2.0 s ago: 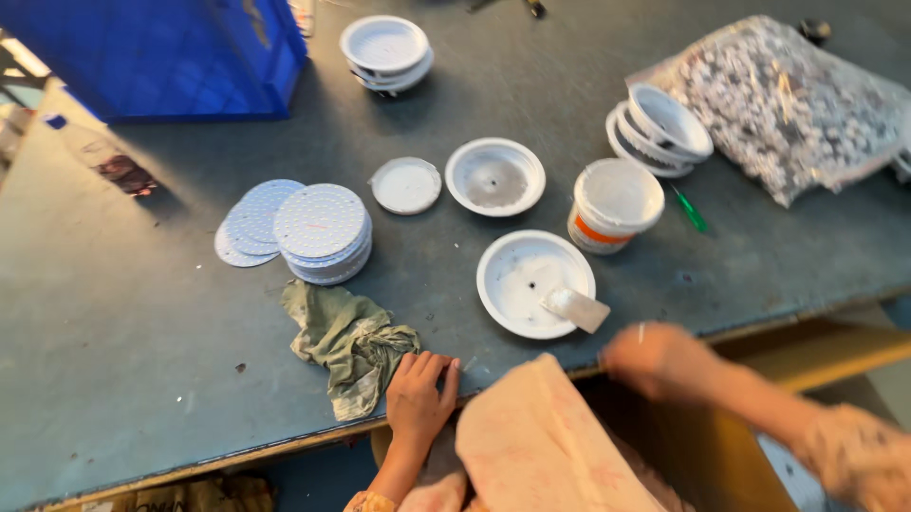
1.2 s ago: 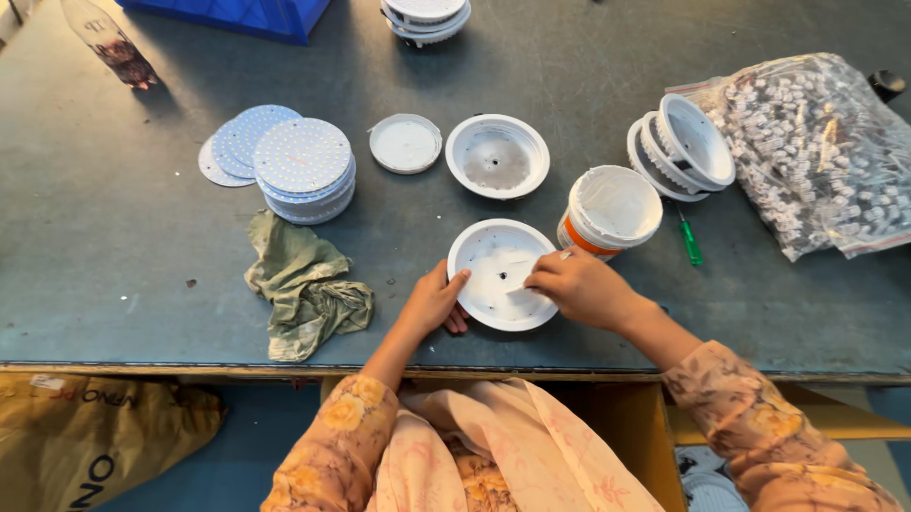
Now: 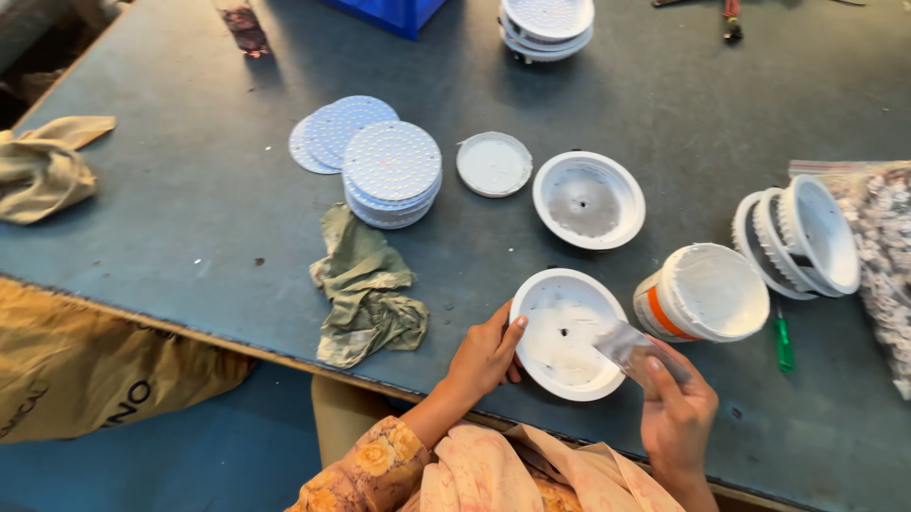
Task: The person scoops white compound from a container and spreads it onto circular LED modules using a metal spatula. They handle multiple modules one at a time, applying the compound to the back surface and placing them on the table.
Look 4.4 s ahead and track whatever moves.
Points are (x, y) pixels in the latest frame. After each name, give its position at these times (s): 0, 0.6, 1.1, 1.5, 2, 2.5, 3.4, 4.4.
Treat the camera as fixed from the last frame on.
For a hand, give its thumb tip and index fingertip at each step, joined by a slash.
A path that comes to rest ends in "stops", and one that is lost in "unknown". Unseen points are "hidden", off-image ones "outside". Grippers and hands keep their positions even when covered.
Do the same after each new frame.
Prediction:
metal spatula: (631, 348) (663, 371) (631, 377) (589, 372) (570, 389) stops
round LED module plate: (391, 159) (405, 164) (413, 172) (385, 146) (349, 317) (419, 324) (412, 336) (415, 328)
green-handled screwdriver: (783, 336) (783, 336) (783, 336) (783, 336) (783, 336) (689, 360) (482, 414) (468, 443)
left hand: (521, 320)/(520, 305) (432, 208)/(370, 126) (432, 209)/(398, 119) (415, 183)/(374, 104) (296, 323)/(391, 262) (329, 342)/(428, 290) (309, 370)/(411, 299) (328, 366)/(409, 293)
right hand: (654, 362)/(650, 338) (680, 383)/(670, 371) (661, 397)/(653, 377) (602, 402)/(585, 372) (750, 389)/(760, 384) (785, 444)/(782, 440) (510, 433)/(501, 403) (508, 451)/(492, 422)

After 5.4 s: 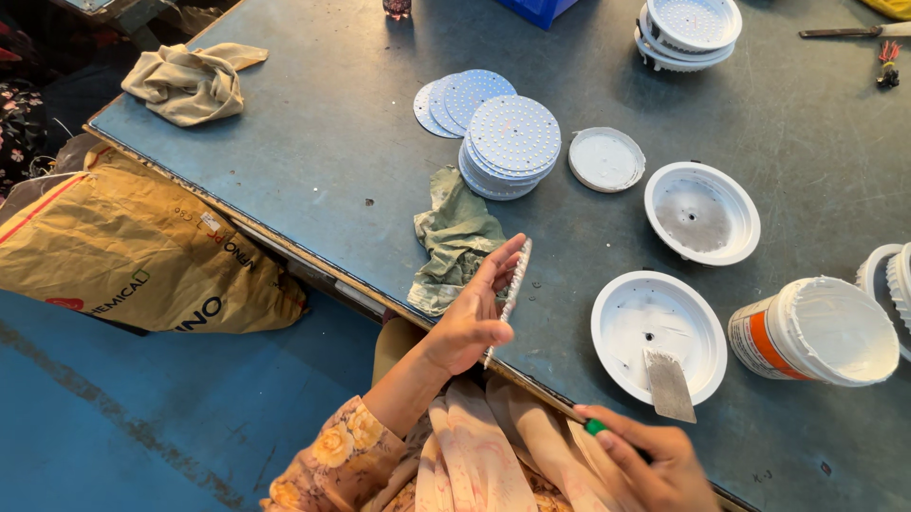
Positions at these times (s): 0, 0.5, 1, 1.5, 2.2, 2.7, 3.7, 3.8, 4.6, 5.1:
round LED module plate: (510, 300) (534, 290) (557, 284) (572, 282) (519, 278) (525, 286) (518, 283) (518, 284) (517, 283) (519, 293)
green-handled screwdriver: (581, 418) (617, 390) (620, 379) (627, 385) (639, 408) (568, 405) (568, 403) (603, 399) (560, 440) (563, 408)
left hand: (507, 340)/(521, 239) (548, 323)/(540, 220) (583, 336)/(563, 214) (598, 343)/(572, 212) (464, 274)/(546, 205) (478, 286)/(557, 233) (472, 284)/(545, 231) (471, 284)/(543, 231) (483, 290)/(539, 232) (479, 295)/(540, 234)
right hand: (605, 438)/(584, 411) (644, 410)/(633, 386) (635, 394)/(632, 372) (653, 383)/(633, 388) (645, 422)/(644, 393) (587, 426)/(586, 398) (595, 422)/(592, 400) (608, 420)/(606, 396) (585, 447)/(577, 424) (581, 430)/(575, 408)

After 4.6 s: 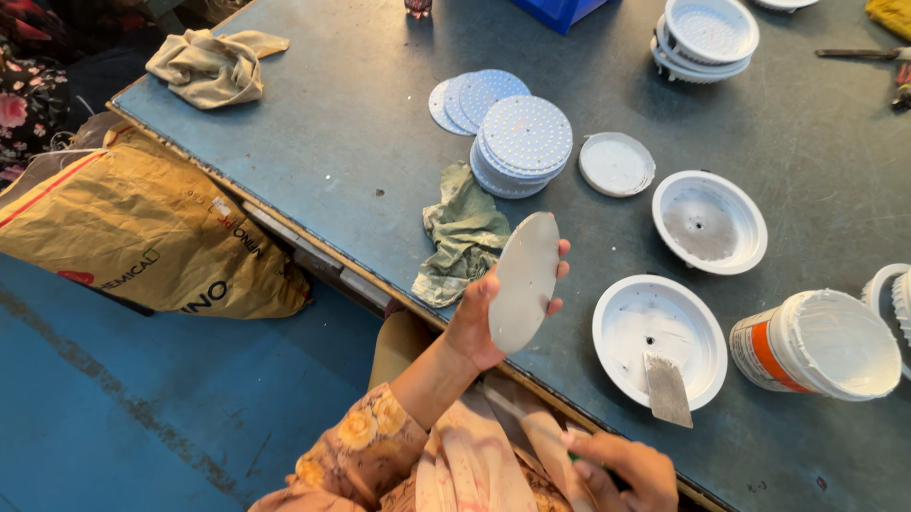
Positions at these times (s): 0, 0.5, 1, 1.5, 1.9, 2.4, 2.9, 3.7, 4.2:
round LED module plate: (524, 282) (525, 292) (540, 307) (514, 288) (522, 293) (491, 262) (511, 288) stops
green-handled screwdriver: (558, 439) (563, 408) (607, 408) (567, 415) (559, 414) (572, 459) (555, 408) (571, 424) (560, 418)
left hand: (490, 286)/(547, 233) (485, 291)/(549, 236) (499, 315)/(548, 238) (464, 293)/(533, 217) (475, 300)/(541, 224) (462, 285)/(503, 204) (467, 300)/(528, 219) (471, 317)/(519, 217) (475, 329)/(521, 220)
right hand: (582, 450)/(575, 427) (579, 433)/(574, 411) (610, 424)/(609, 402) (584, 442)/(579, 419) (576, 442)/(569, 418) (572, 471)/(561, 444) (577, 441)/(569, 415) (593, 445)/(588, 420) (578, 446)/(571, 419)

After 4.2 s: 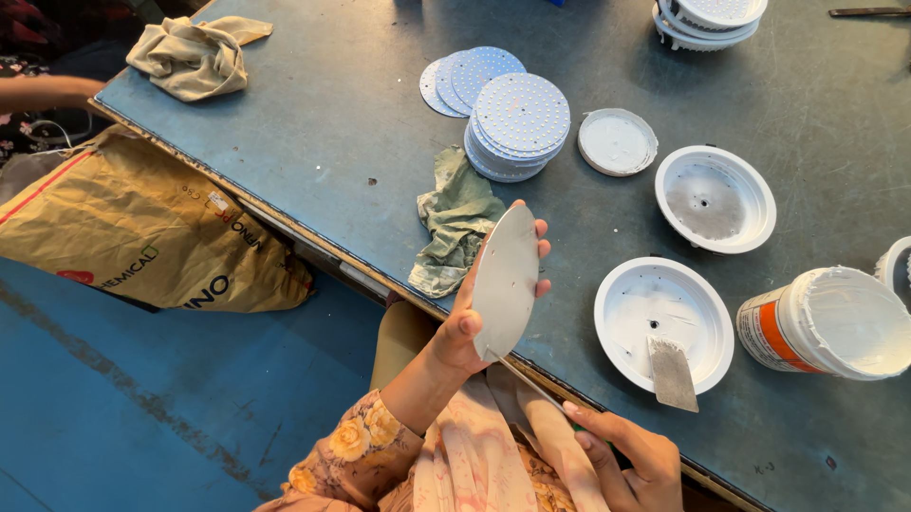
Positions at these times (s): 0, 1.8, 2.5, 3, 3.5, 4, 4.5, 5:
metal spatula: (672, 374) (672, 374) (676, 356) (787, 366) (848, 292) (868, 283) (864, 275) (857, 276)
round LED module plate: (505, 283) (483, 258) (477, 281) (521, 271) (511, 281) (507, 282) (694, 342) (739, 297)
green-handled screwdriver: (561, 408) (823, 420) (843, 441) stops
left hand: (469, 321)/(516, 208) (442, 267)/(478, 228) (440, 277)/(485, 227) (483, 257)/(526, 225) (481, 266)/(517, 237) (481, 265)/(513, 236) (653, 286)/(722, 304) (714, 238)/(776, 275)
right hand: (582, 435)/(575, 409) (813, 425)/(854, 429) (692, 380)/(676, 361) (812, 381)/(801, 360) (863, 311)/(843, 291) (877, 283)/(873, 277) (866, 278)/(869, 271) (858, 277)/(857, 270)

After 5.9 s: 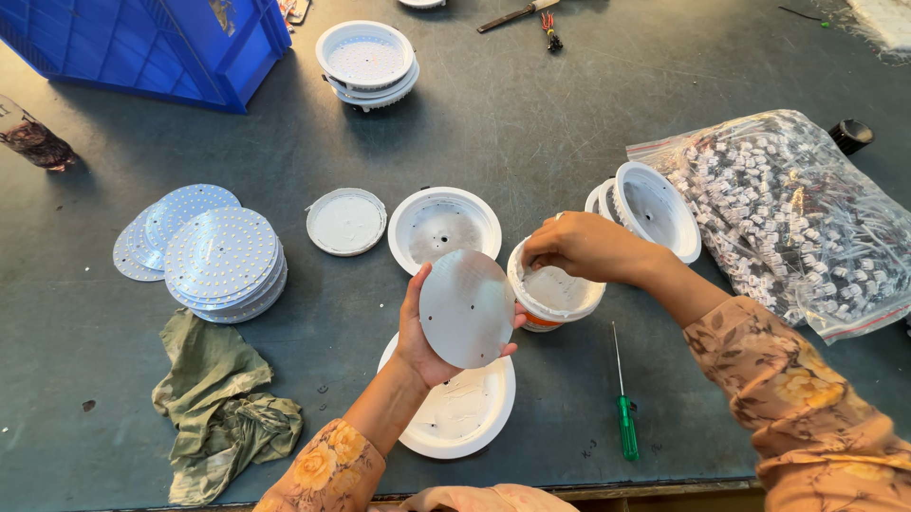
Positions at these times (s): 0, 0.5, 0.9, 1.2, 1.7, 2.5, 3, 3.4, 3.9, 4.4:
metal spatula: (532, 265) (575, 277) (486, 300) (347, 372) (304, 405) (327, 399) (340, 377) (342, 407) (340, 369) (338, 393)
round LED module plate: (467, 309) (458, 323) (402, 335) (332, 341) (287, 355) (304, 369) (313, 373) (308, 369) stops
left hand: (419, 263)/(497, 269) (410, 277)/(486, 282) (329, 306)/(425, 283) (254, 332)/(332, 283) (217, 362)/(274, 304) (238, 383)/(300, 291) (250, 389)/(307, 296) (258, 388)/(294, 299) (245, 378)/(300, 297) (243, 378)/(292, 300)
right hand: (533, 266)/(525, 266) (580, 272)/(574, 274) (532, 305)/(505, 287) (387, 396)/(361, 382) (358, 447)/(315, 437) (366, 409)/(336, 401) (379, 387)/(354, 374) (382, 420)/(353, 408) (380, 378)/(353, 363) (384, 400)/(350, 387)

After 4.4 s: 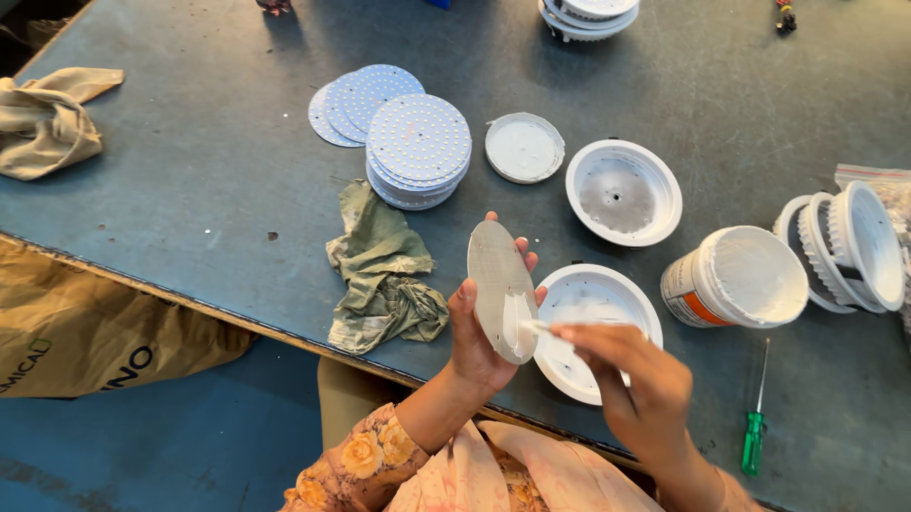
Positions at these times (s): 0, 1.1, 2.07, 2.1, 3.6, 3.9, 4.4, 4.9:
metal spatula: (542, 329) (547, 335) (544, 277) (543, 277) (575, 284) (560, 282) (564, 270) (557, 266)
round LED module plate: (503, 292) (501, 291) (521, 316) (522, 316) (540, 316) (531, 308) (515, 302) (511, 295)
left hand: (466, 285)/(490, 224) (462, 285)/(493, 216) (481, 297)/(525, 239) (481, 297)/(525, 240) (547, 359)/(532, 240) (539, 340)/(517, 237) (477, 298)/(522, 246) (474, 284)/(516, 232)
right hand: (584, 350)/(567, 327) (586, 356)/(572, 335) (566, 297)/(562, 272) (565, 298)/(561, 273) (583, 287)/(574, 269) (564, 288)/(558, 267) (582, 292)/(580, 268) (579, 283)/(577, 261)

